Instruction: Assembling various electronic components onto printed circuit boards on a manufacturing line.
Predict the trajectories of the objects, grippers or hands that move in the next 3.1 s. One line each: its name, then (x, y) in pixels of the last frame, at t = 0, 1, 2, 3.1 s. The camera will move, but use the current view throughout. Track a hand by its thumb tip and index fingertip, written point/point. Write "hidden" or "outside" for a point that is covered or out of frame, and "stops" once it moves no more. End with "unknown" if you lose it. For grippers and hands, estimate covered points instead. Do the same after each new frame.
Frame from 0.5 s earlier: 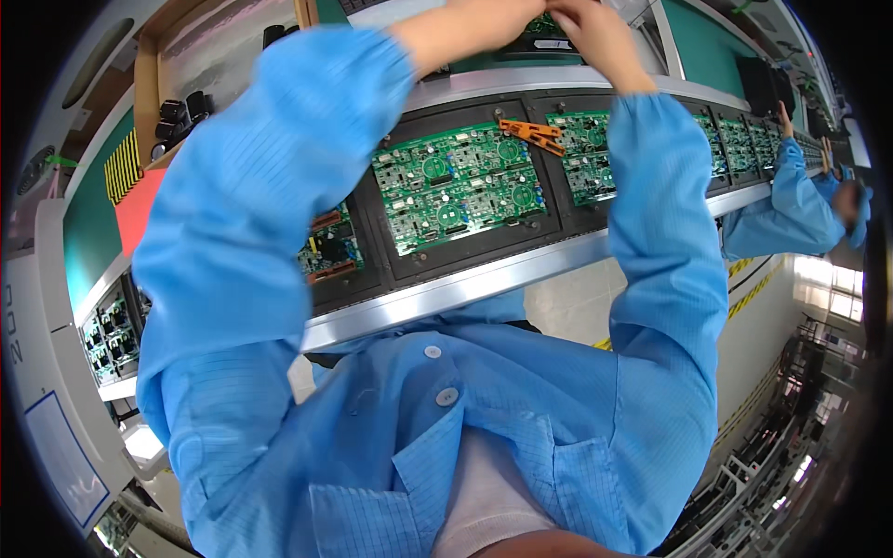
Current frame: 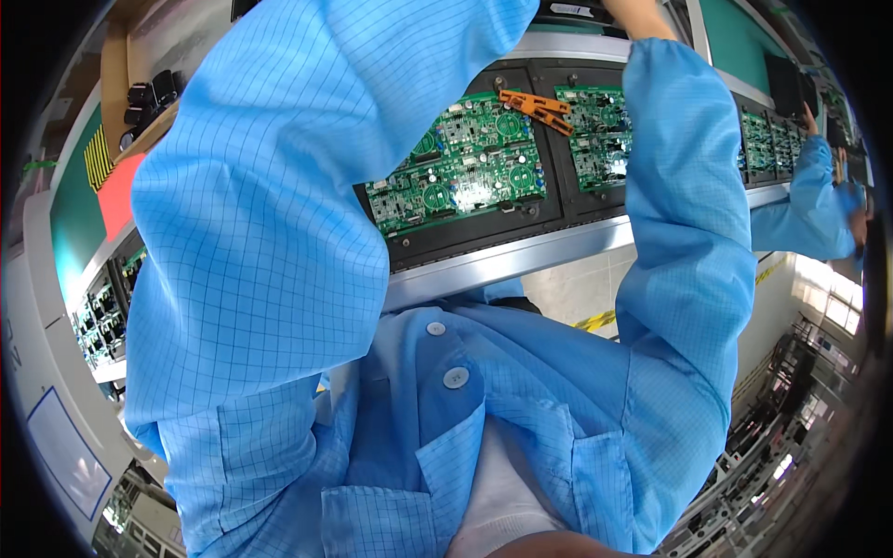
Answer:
left hand: outside outside (396, 193)/(421, 183) (400, 194)/(406, 188)
right hand: outside (530, 170)/(537, 163) (518, 170)/(520, 166) (526, 178)/(528, 172)

